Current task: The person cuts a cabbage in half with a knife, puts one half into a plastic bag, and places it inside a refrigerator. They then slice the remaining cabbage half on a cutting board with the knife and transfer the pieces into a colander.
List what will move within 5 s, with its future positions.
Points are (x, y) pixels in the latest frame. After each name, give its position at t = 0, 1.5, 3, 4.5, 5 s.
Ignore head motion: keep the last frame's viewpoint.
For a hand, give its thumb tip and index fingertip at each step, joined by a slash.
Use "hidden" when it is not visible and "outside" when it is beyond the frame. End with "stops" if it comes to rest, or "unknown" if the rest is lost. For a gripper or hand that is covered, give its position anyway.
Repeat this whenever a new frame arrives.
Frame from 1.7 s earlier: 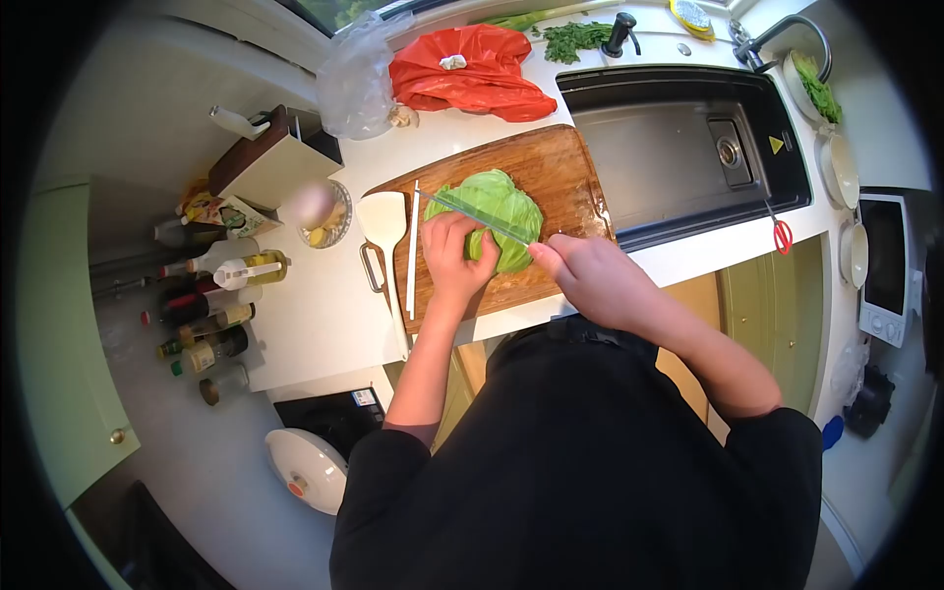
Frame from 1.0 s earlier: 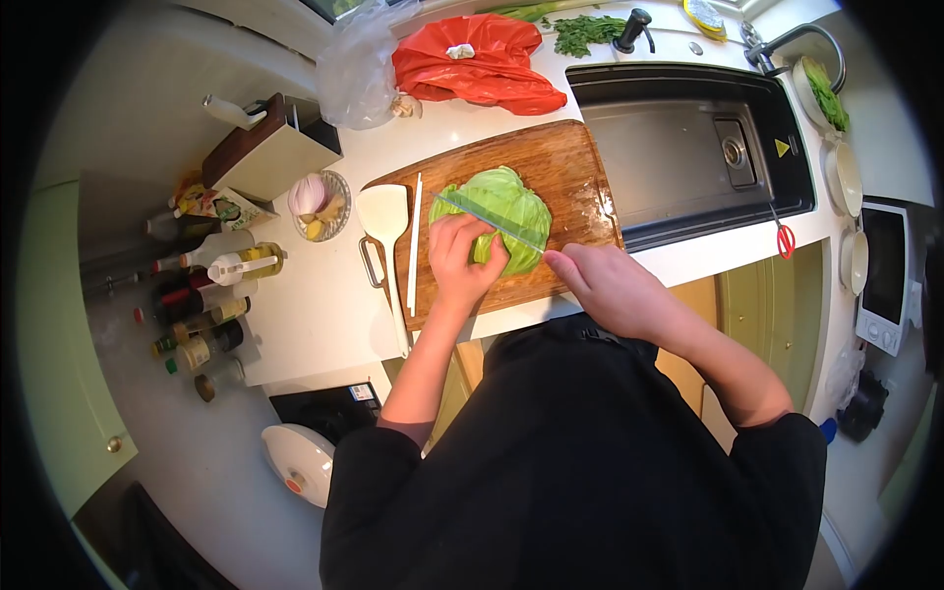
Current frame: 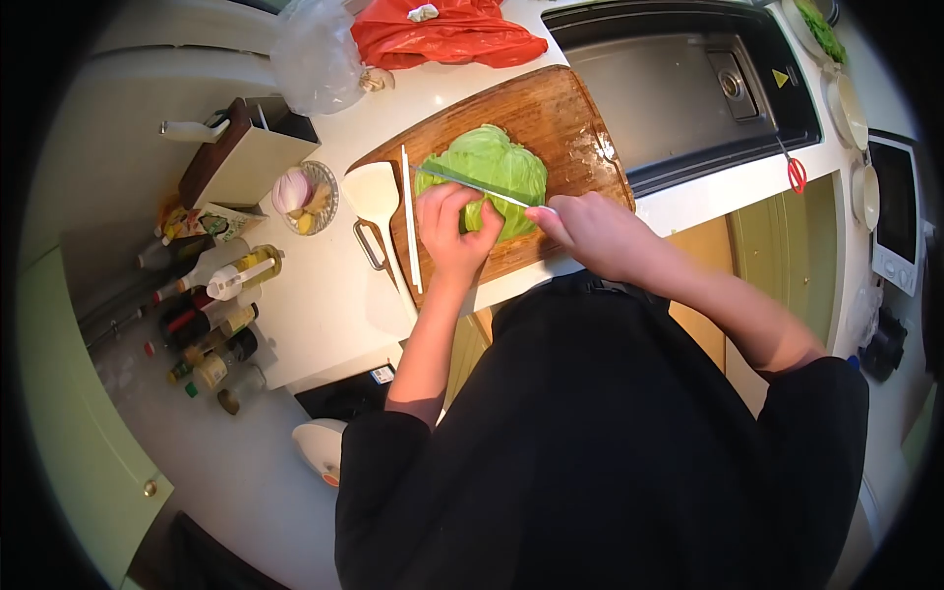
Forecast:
cleaver with white handle: (481, 186) (533, 194) (480, 191) (543, 192) (543, 192)
green cabbage half: (496, 156) (496, 156) (496, 156) (493, 133) (475, 165)
green cabbage half: (476, 205) (456, 208) (461, 228) (366, 312) (379, 309)
left hand: (485, 201)/(475, 194) (492, 211)/(482, 209) (500, 244)/(450, 240) (351, 325)/(366, 266) (360, 341)/(370, 301)
right hand: (530, 215)/(570, 234) (556, 241)/(568, 236) (523, 228)/(537, 226) (533, 128)/(553, 102) (499, 170)/(491, 120)

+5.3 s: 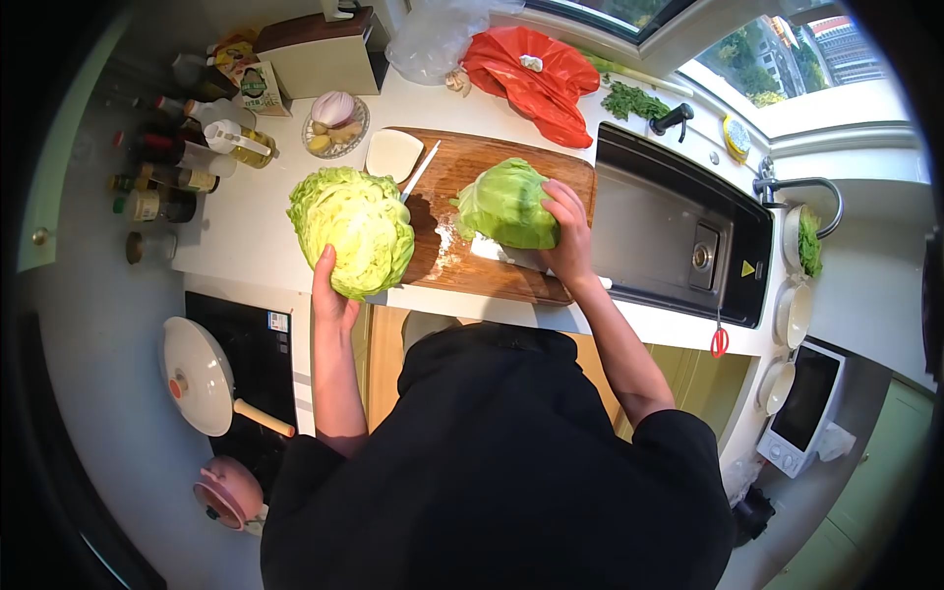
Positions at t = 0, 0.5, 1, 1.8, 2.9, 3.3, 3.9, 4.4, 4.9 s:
green cabbage half: (510, 205) (512, 191) (497, 189) (688, 267) (660, 552) (683, 555) (732, 483) (723, 468) (725, 470)
green cabbage half: (351, 230) (346, 234) (367, 226) (508, 212) hidden hidden hidden (711, 507) (711, 507)
clear plastic bag: (740, 479) (740, 479) (740, 479) (740, 479) (740, 479) (729, 484) (725, 477) (728, 464) (728, 465)
left hand: (326, 245)/(341, 226) (323, 250)/(339, 225) (364, 239)/(339, 202) (468, 191)/(451, 167) (733, 509)/(741, 506) (737, 491)/(746, 495) (744, 472)/(746, 475) (730, 455)/(729, 442) (736, 458)/(734, 455)
right hand: (531, 223)/(544, 200) (532, 216)/(516, 194) (524, 217)/(504, 174) (698, 296)/(684, 278) (651, 565)/(651, 551) (675, 564)/(675, 554) (733, 497)/(729, 484) (731, 491)/(732, 494) (735, 489)/(731, 487)

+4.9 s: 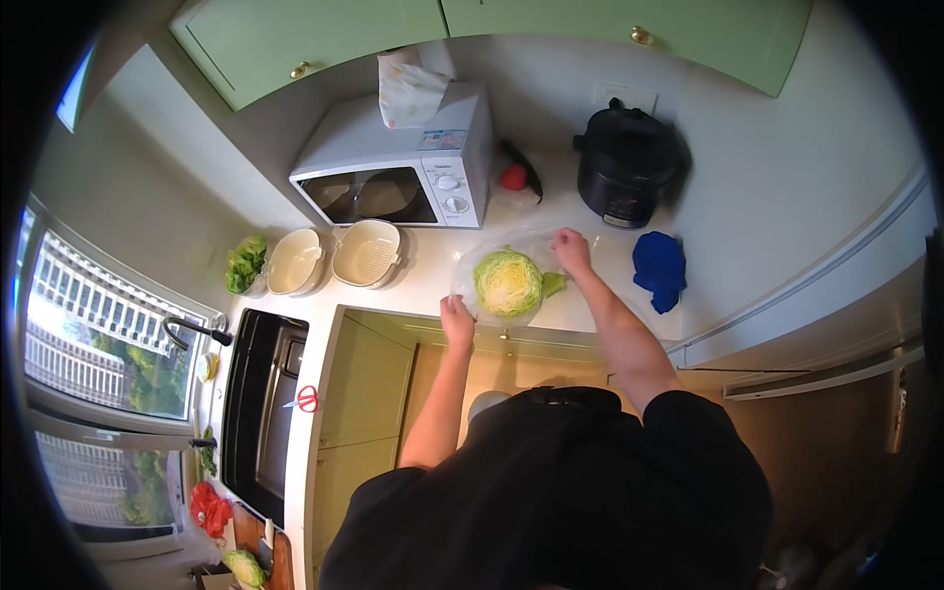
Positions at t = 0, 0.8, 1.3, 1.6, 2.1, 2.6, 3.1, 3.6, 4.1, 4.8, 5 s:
green cabbage half: (507, 283) (528, 283) (527, 280) (532, 286) (539, 261) (643, 482) (757, 563) (795, 505) (819, 470) (826, 493) (825, 500)
clear plastic bag: (507, 271) (522, 272) (521, 271) (520, 268) (547, 256) (671, 502) (769, 583) (813, 514) (838, 473) (837, 493) (835, 500)
upper left refrigerator door: (826, 310) (826, 310) (826, 310) (826, 310) (826, 310) (826, 310) (826, 310) (826, 310) (826, 310) (702, 176) (704, 191)
left hand: (457, 295)/(460, 297) (449, 249)/(441, 238) (455, 227)/(445, 225) (456, 216)/(464, 222) (514, 218)/(519, 202) (707, 441)/(727, 440) (778, 523)/(765, 526) (799, 554)/(804, 547) (837, 517)/(844, 509) (730, 354)/(726, 357) (726, 358)/(730, 353)
right hand: (550, 237)/(554, 240) (595, 229)/(594, 242) (604, 242)/(595, 256) (611, 234)/(600, 255) (565, 242)/(563, 243) (660, 408)/(660, 395) (741, 573)/(743, 563) (796, 543)/(808, 532) (828, 481)/(827, 470) (849, 492)/(844, 489) (848, 499)/(843, 493)

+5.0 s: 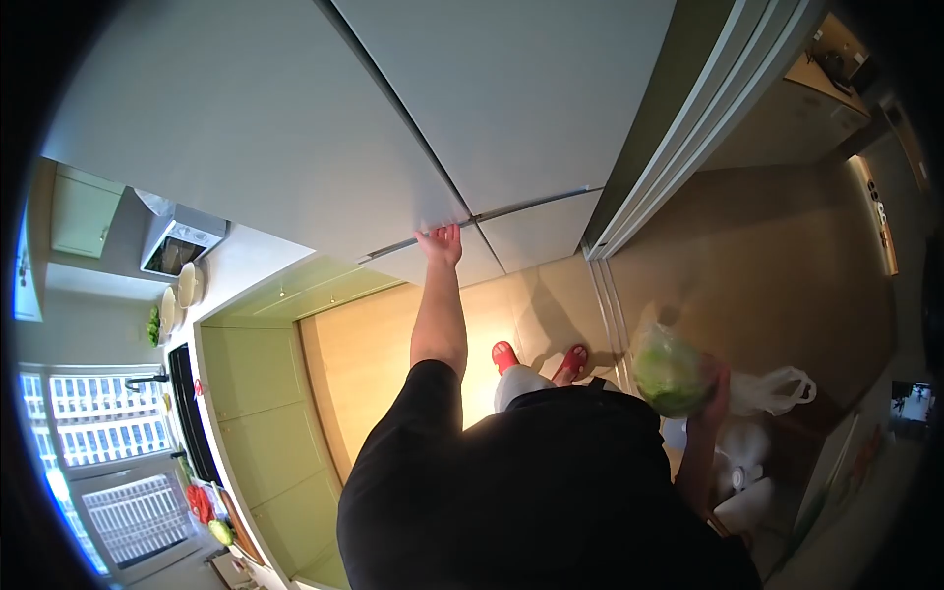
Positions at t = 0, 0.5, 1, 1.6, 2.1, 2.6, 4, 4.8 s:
green cabbage half: (671, 373) (643, 361) (564, 289) (242, 101) (256, 34) (243, 53) hidden hidden
clear plastic bag: (684, 375) (659, 358) (582, 275) (252, 69) (242, 33) (239, 70) hidden hidden
upper left refrigerator door: (273, 130) (235, 186) (156, 300) (148, 274) (130, 306) (137, 331) (179, 71) (300, 158)
left hand: (409, 230)/(437, 219) (414, 279)/(425, 269) (348, 370)/(355, 364) (339, 362)/(342, 349) (335, 385)/(349, 372) (332, 378)/(341, 365) (403, 220)/(431, 230) (421, 272)/(434, 264)
right hand: (726, 369)/(706, 360) (697, 343)/(677, 348) (598, 240)/(585, 251) (242, 26)/(251, 32) (250, 18)/(244, 7) (258, 46)/(239, 26) (629, 164)/(630, 167) (428, 131)/(434, 127)

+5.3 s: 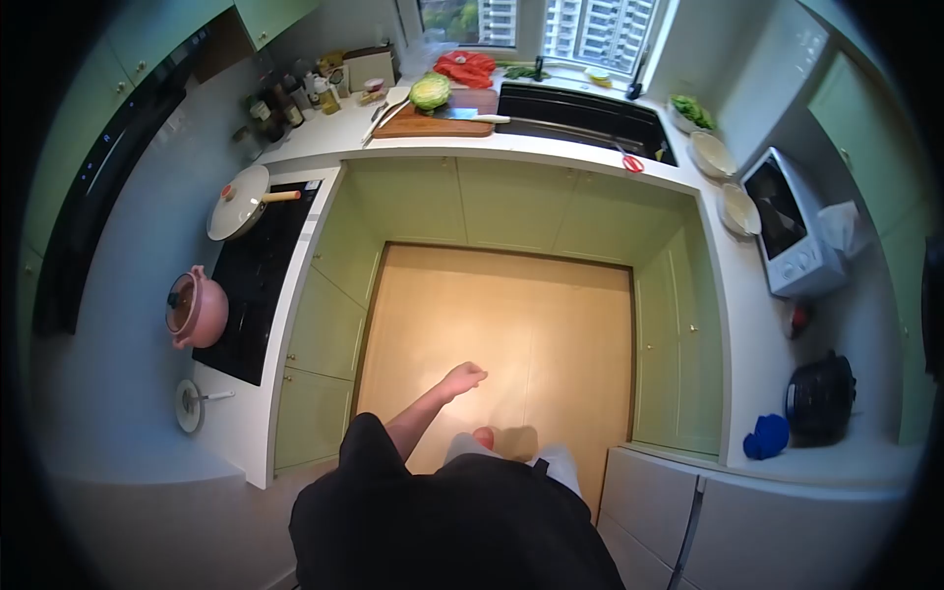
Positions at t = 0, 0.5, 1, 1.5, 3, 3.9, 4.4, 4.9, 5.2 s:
cleaver with white handle: (468, 115) (468, 115) (468, 115) (468, 115) (468, 115) (463, 115) (508, 97) (486, 84) (486, 85)
cream plastic colander: (711, 155) (711, 155) (711, 155) (711, 155) (548, 138) (531, 111) stops

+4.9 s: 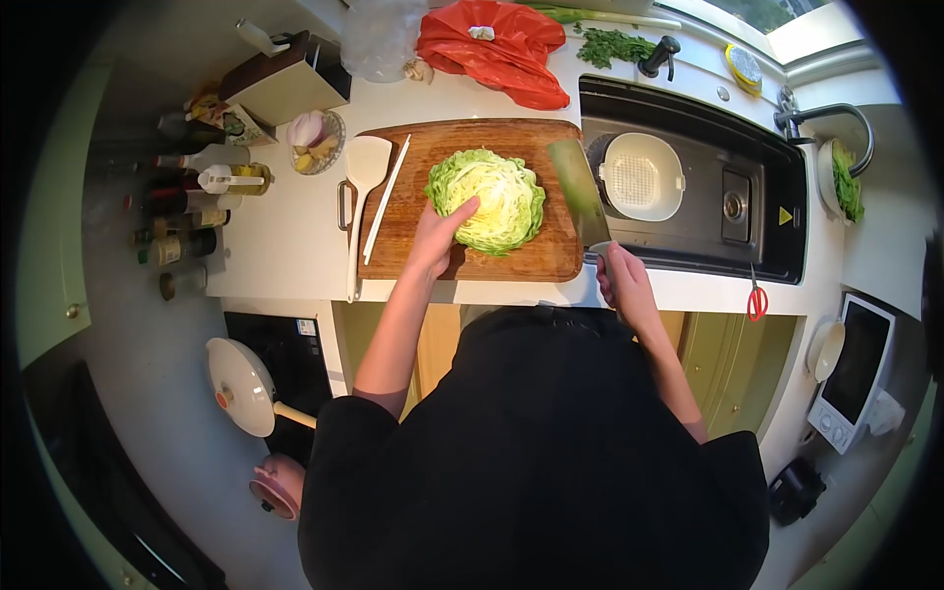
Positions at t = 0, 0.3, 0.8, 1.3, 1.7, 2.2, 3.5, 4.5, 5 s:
cleaver with white handle: (580, 196) (579, 194) (586, 187) (596, 183) (582, 190) (554, 170) (515, 184) (499, 184) (611, 189)
green cabbage half: (487, 201) (482, 197) (473, 185) (497, 186) (479, 201) (486, 192) (498, 191) (445, 204) (446, 210)
left hand: (477, 201)/(463, 184) (475, 198)/(454, 178) (458, 181)/(455, 166) (474, 202)/(504, 186) (437, 239)/(475, 230) (498, 236)/(501, 183) (492, 227)/(507, 190) (455, 225)/(451, 182) (519, 171)/(549, 150)
right hand: (609, 244)/(600, 270) (608, 241)/(599, 267) (613, 237)/(603, 264) (620, 229)/(608, 256) (609, 230)/(601, 260) (590, 207)/(591, 241) (541, 230)/(549, 250) (542, 224)/(552, 248) (620, 235)/(603, 263)

